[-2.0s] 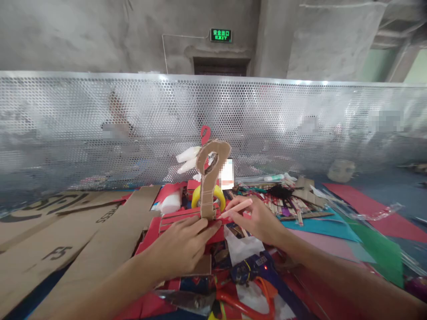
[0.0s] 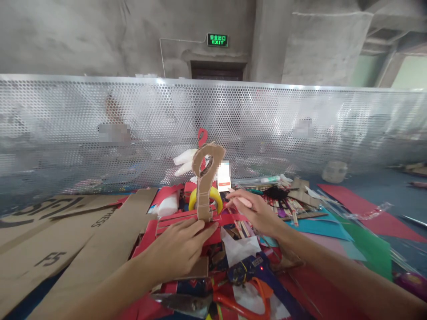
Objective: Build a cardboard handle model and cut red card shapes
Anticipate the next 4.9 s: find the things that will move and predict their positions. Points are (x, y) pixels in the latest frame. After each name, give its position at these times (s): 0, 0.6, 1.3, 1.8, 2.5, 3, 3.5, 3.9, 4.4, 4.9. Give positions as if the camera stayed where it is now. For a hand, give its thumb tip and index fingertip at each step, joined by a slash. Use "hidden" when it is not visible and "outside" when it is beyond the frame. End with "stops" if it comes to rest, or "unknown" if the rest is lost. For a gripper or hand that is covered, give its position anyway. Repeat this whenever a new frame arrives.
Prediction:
pink pen: (242, 201) (257, 208) hidden hidden hidden hidden hidden hidden hidden hidden
red card strip: hidden (226, 215) (241, 252) (237, 259) (209, 283) (158, 253) (166, 271) (168, 272) (170, 266) (174, 268)
red box model with cardboard handle: (198, 208) (194, 202) (192, 211) (190, 209) (187, 218) stops
blue hot glue gun: (258, 271) (258, 271) (258, 271) (258, 271) (258, 271) (258, 271) (258, 271) (255, 271) (251, 270) (284, 248)
left hand: (196, 244)/(218, 227) (192, 223)/(202, 216) (180, 249)/(197, 224) (167, 243)/(187, 208) (209, 262)/(206, 262) (149, 225)/(146, 226) (170, 242)/(165, 239) (169, 243)/(158, 247) (175, 246)/(166, 244) (181, 254)/(171, 250)
right hand: (234, 203)/(226, 204) (237, 218)/(236, 211) (236, 238)/(241, 225) (239, 247)/(240, 234) (212, 277)/(221, 261) outside (244, 282)/(239, 278) outside (253, 291)/(245, 268) (272, 241)/(271, 222)

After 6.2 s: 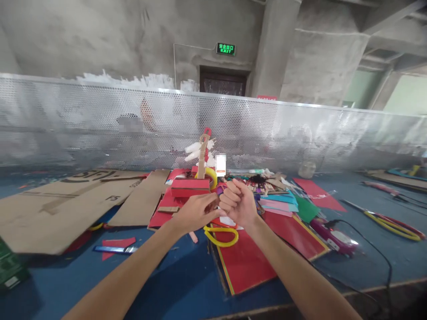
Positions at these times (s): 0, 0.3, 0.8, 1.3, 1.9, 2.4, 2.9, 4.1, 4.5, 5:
red card strip: hidden hidden hidden hidden hidden (189, 215) (188, 216) (188, 203) (188, 188) (194, 189)
scissors with yellow and orange handles: (217, 233) (217, 233) (217, 233) (217, 233) (217, 233) (217, 233) (214, 231) (235, 209) (232, 187) (221, 195)
left hand: (223, 211)/(214, 210) (221, 213)/(210, 220) (220, 216)/(209, 217) (221, 219)/(212, 221) (225, 213)/(218, 221) (183, 199)/(188, 199) (183, 205)/(188, 206) (185, 193)/(182, 196) (191, 188)/(186, 190) (208, 194)/(204, 195)
right hand: (233, 180)/(241, 195) (226, 186)/(235, 199) (225, 187)/(233, 199) (224, 189)/(232, 202) (229, 185)/(226, 194) (209, 231)/(208, 217) (215, 239)/(206, 221) (238, 215)/(229, 204) (228, 192)/(225, 182) (210, 199)/(219, 189)

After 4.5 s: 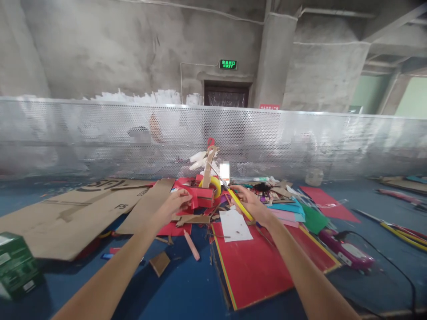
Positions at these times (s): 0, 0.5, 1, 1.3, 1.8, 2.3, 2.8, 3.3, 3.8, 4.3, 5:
red card strip: (192, 196) (197, 197) (201, 201) (190, 191) (185, 196) (180, 195) (176, 195) stops
scissors with yellow and orange handles: (233, 196) (222, 204) (224, 203) (223, 201) (223, 205) (221, 205) (221, 210) (220, 210) (219, 210) stops
left hand: (195, 197)/(190, 199) (211, 203)/(207, 204) (216, 211)/(214, 218) (207, 197)/(208, 204) (202, 194)/(200, 195) (199, 192)/(195, 194) stops
right hand: (230, 201)/(228, 190) (213, 207)/(222, 198) (215, 206)/(223, 197) (216, 205)/(221, 199) (215, 205)/(216, 208) (215, 209)/(220, 211) (215, 216)/(225, 220) (214, 213)/(222, 221) (215, 211)/(222, 221) (213, 211)/(220, 222) (208, 215)/(216, 220)

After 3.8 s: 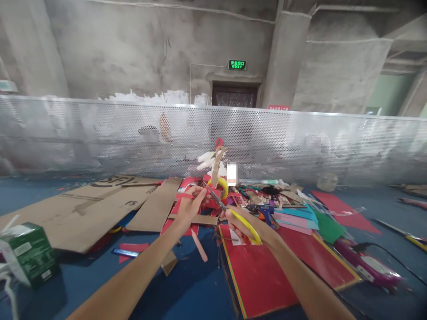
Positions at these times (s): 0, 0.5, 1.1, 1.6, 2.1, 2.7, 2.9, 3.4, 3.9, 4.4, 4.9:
red card strip: (189, 195) (188, 195) (187, 195) (180, 193) (180, 204) (180, 214) stops
scissors with yellow and orange handles: (231, 212) (230, 211) (228, 212) (240, 202) (242, 199) (241, 199) (240, 199) (240, 199) (239, 201) stops
left hand: (207, 190)/(207, 193) (207, 189)/(207, 194) (206, 189)/(206, 194) (198, 199)/(196, 201) unknown
right hand: (225, 212)/(230, 223) (222, 213)/(228, 223) (216, 216)/(224, 222) (232, 196)/(229, 204) (235, 195)/(232, 205) (231, 197)/(233, 204) (231, 199)/(233, 207) (231, 197)/(231, 206) (229, 200)/(232, 208) (227, 202)/(231, 208) (227, 203)/(228, 208)

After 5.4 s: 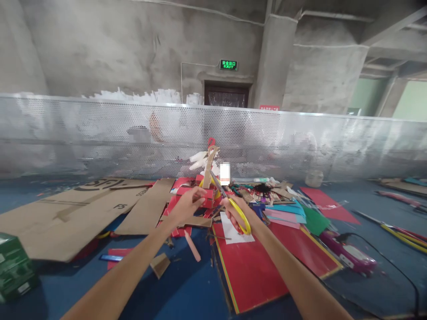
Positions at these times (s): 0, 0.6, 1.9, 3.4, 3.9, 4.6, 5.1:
scissors with yellow and orange handles: (230, 201) (230, 204) (227, 201) (228, 204) (228, 203) (227, 209) (225, 209)
small red card piece: (202, 194) (201, 191) (216, 203) (205, 193) stops
left hand: (205, 198)/(206, 196) (201, 191)/(199, 189) (217, 201)/(213, 206) (203, 194)/(204, 194) (203, 192)/(199, 193) (203, 190)/(198, 194) (205, 191)/(203, 192)
right hand: (221, 199)/(222, 206) (220, 205)/(227, 211) (218, 208)/(223, 199) (221, 205)/(224, 209) (220, 204)/(225, 209) (219, 214)/(224, 215) (217, 214)/(222, 219)

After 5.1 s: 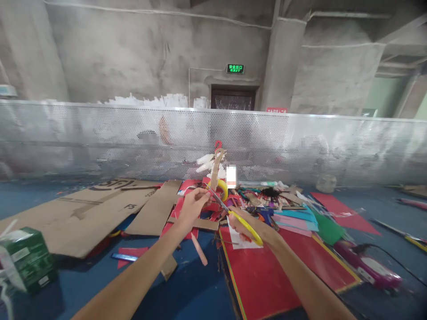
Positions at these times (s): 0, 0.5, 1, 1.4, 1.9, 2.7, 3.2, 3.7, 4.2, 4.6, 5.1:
scissors with yellow and orange handles: (233, 213) (233, 213) (233, 213) (232, 212) (232, 212) (233, 231) (232, 236) (235, 237) (252, 242) stops
small red card piece: (211, 193) (211, 194) (211, 194) (211, 194) (211, 195) (205, 207) (204, 216) (205, 213) (210, 212) (220, 217) (222, 215)
left hand: (212, 194)/(210, 195) (214, 194)/(212, 197) (213, 194)/(212, 196) (213, 194)/(212, 196) (213, 194)/(212, 197) (206, 204)/(206, 209) (209, 217)/(205, 219) (208, 214)/(204, 217) (211, 213)/(211, 214) (220, 218)/(220, 219) (224, 216)/(220, 216)
right hand: (225, 217)/(230, 223) (225, 217)/(230, 223) (229, 215)/(231, 223) (225, 217)/(231, 223) (222, 214)/(229, 221) (226, 238)/(232, 234) (225, 247)/(228, 237) (229, 245)/(233, 235) (256, 241)/(251, 234) (231, 220)/(232, 217) (225, 219)/(222, 217)

